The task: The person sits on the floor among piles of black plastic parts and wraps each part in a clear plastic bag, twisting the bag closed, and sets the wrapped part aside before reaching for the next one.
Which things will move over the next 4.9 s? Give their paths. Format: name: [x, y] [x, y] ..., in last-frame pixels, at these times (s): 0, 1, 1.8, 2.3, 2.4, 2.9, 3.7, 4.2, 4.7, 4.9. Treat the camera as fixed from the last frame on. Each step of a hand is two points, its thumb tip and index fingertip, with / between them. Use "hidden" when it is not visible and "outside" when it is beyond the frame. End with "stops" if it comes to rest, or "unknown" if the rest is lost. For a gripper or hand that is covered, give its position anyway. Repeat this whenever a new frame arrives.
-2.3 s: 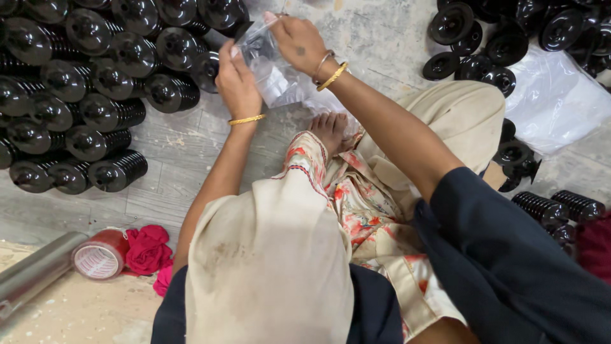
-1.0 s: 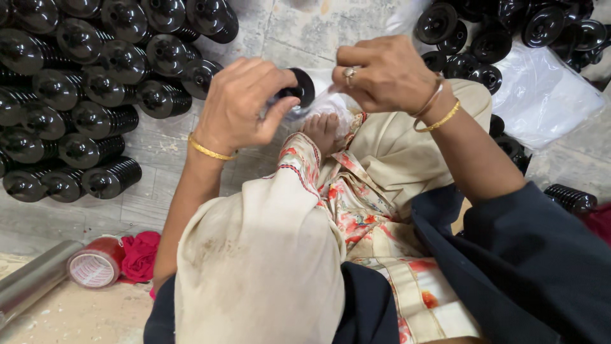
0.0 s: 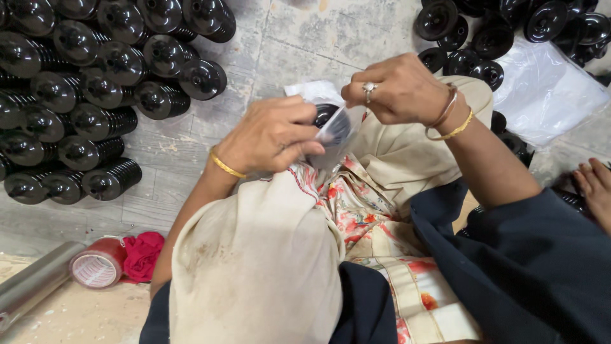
stack of black plastic discs: [329, 124] [319, 75] [315, 87] [345, 94] [341, 127] [334, 106] [355, 50] [341, 84] [336, 98] [334, 93]
clear plastic bag: [331, 129] [322, 71] [325, 86] [345, 91] [343, 123] [335, 103] [355, 57] [344, 85] [338, 98] [337, 95]
clear plastic bag: hidden [457, 41] [394, 128] [363, 171] [361, 173] [384, 171] [415, 43] [373, 143] [373, 150] [369, 152]
left hand: [318, 151]/[316, 137] [299, 110]/[306, 95] [292, 100]/[292, 89] [334, 129]/[347, 118] [336, 125]/[350, 112] [323, 100]/[338, 92] [335, 102]/[344, 86] [334, 103]/[345, 83] [328, 103]/[336, 82] [327, 107]/[336, 84]
right hand: [369, 97]/[353, 102] [384, 81]/[371, 83] [383, 69]/[380, 74] [365, 83]/[368, 94] [354, 93]/[358, 102] [342, 118]/[351, 100] [360, 92]/[368, 88] [358, 99]/[366, 73] [359, 100]/[358, 73] [350, 106]/[347, 91]

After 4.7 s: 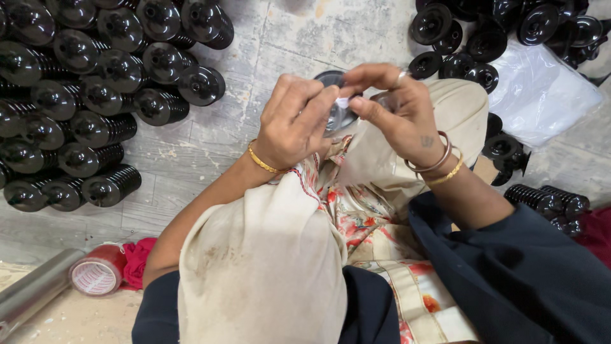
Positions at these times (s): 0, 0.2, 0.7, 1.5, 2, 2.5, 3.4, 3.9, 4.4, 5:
stack of black plastic discs: [333, 102] [331, 98] [339, 95] [338, 91] [339, 131] [337, 123] [445, 62] [479, 85] [458, 110] [448, 87]
clear plastic bag: [335, 102] [334, 100] [340, 97] [339, 93] [341, 125] [338, 119] [449, 60] [488, 85] [465, 109] [451, 86]
clear plastic bag: [370, 153] [367, 156] [361, 141] [417, 65] [390, 151] [376, 164] [462, 165] [509, 166] [471, 173] [467, 172]
left hand: [326, 108]/[333, 87] [325, 111]/[333, 89] [330, 115]/[336, 98] [330, 120]/[336, 104] [333, 120]/[338, 108] [331, 105]/[331, 99] [425, 29]/[436, 14] [406, 108]/[449, 110] [466, 108]/[505, 103] [430, 85]/[460, 79]
right hand: [356, 104]/[355, 77] [348, 110]/[344, 95] [356, 96]/[364, 97] [353, 103]/[356, 86] [361, 112]/[356, 89] [348, 105]/[346, 99] [504, 58]/[496, 67] [522, 84]/[513, 100] [487, 92]/[467, 94] [474, 78]/[457, 89]

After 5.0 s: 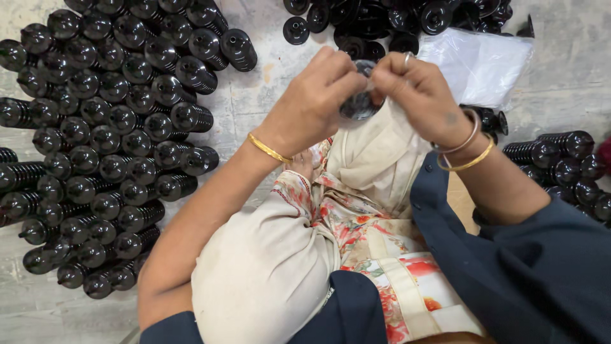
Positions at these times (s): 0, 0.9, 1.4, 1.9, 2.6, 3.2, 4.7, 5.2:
stack of black plastic discs: [359, 93] [362, 81] [363, 89] [365, 97] [351, 123] [352, 125] [347, 77] hidden
clear plastic bag: [361, 91] [366, 77] [364, 87] [368, 93] [352, 119] [353, 118] [349, 73] hidden
clear plastic bag: [412, 148] [401, 130] [391, 135] [410, 144] [395, 161] [397, 148] [442, 27] hidden
left hand: [345, 97]/[358, 84] [355, 89]/[363, 63] [348, 99]/[359, 82] [357, 124]/[359, 115] [345, 106]/[351, 95] [345, 98]/[351, 89] [324, 96]/[332, 77] [340, 89]/[332, 74]
right hand: [375, 78]/[372, 90] [375, 83]/[374, 50] [381, 79]/[387, 72] [372, 84]/[372, 82] [356, 96]/[358, 93] [368, 88]/[363, 61] [381, 66]/[380, 67] unknown

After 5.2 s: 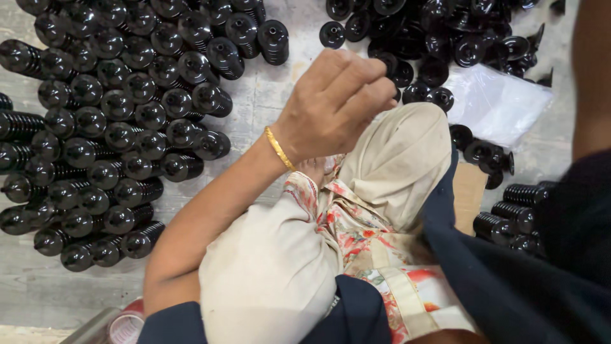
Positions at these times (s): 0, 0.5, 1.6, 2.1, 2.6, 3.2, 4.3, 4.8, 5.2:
stack of black plastic discs: [273, 42] [273, 42] [273, 42] [273, 42] [287, 78] [296, 102] [317, 83] [320, 87] [319, 102]
clear plastic bag: hidden hidden [318, 113] [325, 120] [292, 59] [296, 94] [325, 79] [329, 83] [334, 95]
left hand: [385, 100]/[385, 85] [325, 58]/[293, 37] [293, 75]/[300, 83] [286, 104]/[284, 93] [262, 47]/[267, 48] [278, 93]/[284, 90] [306, 85]/[304, 72] [300, 93]/[305, 82] [353, 131]/[360, 127]

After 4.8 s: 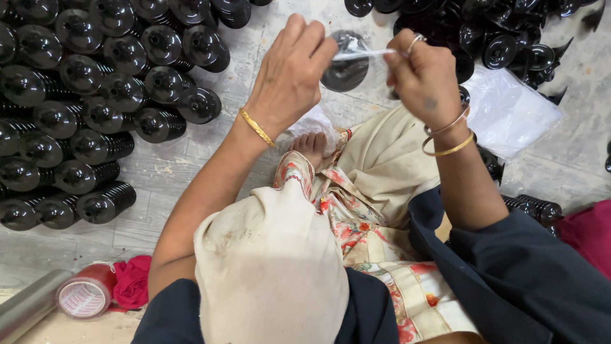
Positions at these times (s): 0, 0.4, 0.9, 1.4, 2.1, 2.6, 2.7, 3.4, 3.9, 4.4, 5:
stack of black plastic discs: [344, 61] [338, 79] [350, 94] [350, 87] [359, 79] [356, 81] [358, 81] [348, 82] [356, 100] [366, 74] [367, 76]
clear plastic bag: [350, 56] [351, 71] [355, 84] [356, 82] [362, 77] [357, 79] [359, 79] [348, 84] [356, 95] [368, 74] [366, 72]
left hand: [315, 62]/[326, 51] [365, 117]/[375, 115] [345, 74]/[344, 68] [342, 82]/[354, 73] [354, 96]/[362, 79] [350, 107]/[361, 88] [346, 106]/[357, 90] [341, 90]/[342, 79] [351, 87]/[347, 81] [345, 101]/[356, 93] [353, 92]/[354, 78]
right hand: [390, 56]/[392, 64] [390, 54]/[387, 57] [359, 80]/[357, 84] [380, 61]/[371, 67] [372, 81]/[377, 52] [367, 94]/[369, 90] [374, 84]/[385, 82] [347, 95]/[353, 74] [369, 79]/[371, 77] [407, 48]/[400, 50] [370, 93]/[373, 96]

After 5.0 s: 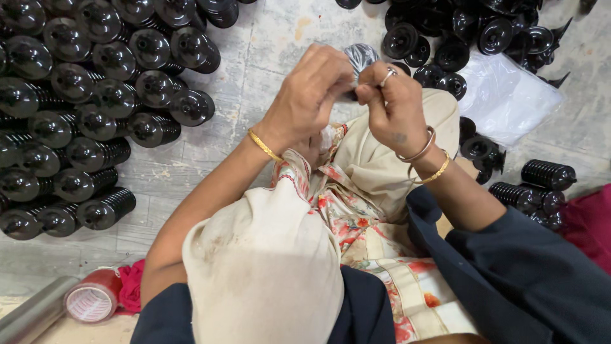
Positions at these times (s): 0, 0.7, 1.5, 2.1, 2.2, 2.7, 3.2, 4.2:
stack of black plastic discs: [357, 69] [349, 80] [350, 76] [353, 81] [352, 83] [361, 73] [357, 90] [349, 123]
clear plastic bag: [358, 65] [351, 76] [353, 78] [354, 79] [353, 81] [362, 74] [354, 96] [350, 118]
left hand: [345, 86]/[345, 72] [335, 89]/[352, 76] [338, 99]/[348, 82] [345, 113]/[358, 94] [347, 112]/[356, 95] [337, 113]/[344, 98] [355, 134]/[358, 129] [343, 110]/[354, 96]
right hand: [364, 86]/[366, 89] [364, 88]/[363, 88] [365, 96]/[364, 71] [368, 94]/[371, 91] [367, 92]/[372, 89] [390, 58]/[395, 58] [359, 87]/[364, 93] [369, 98]/[370, 66]

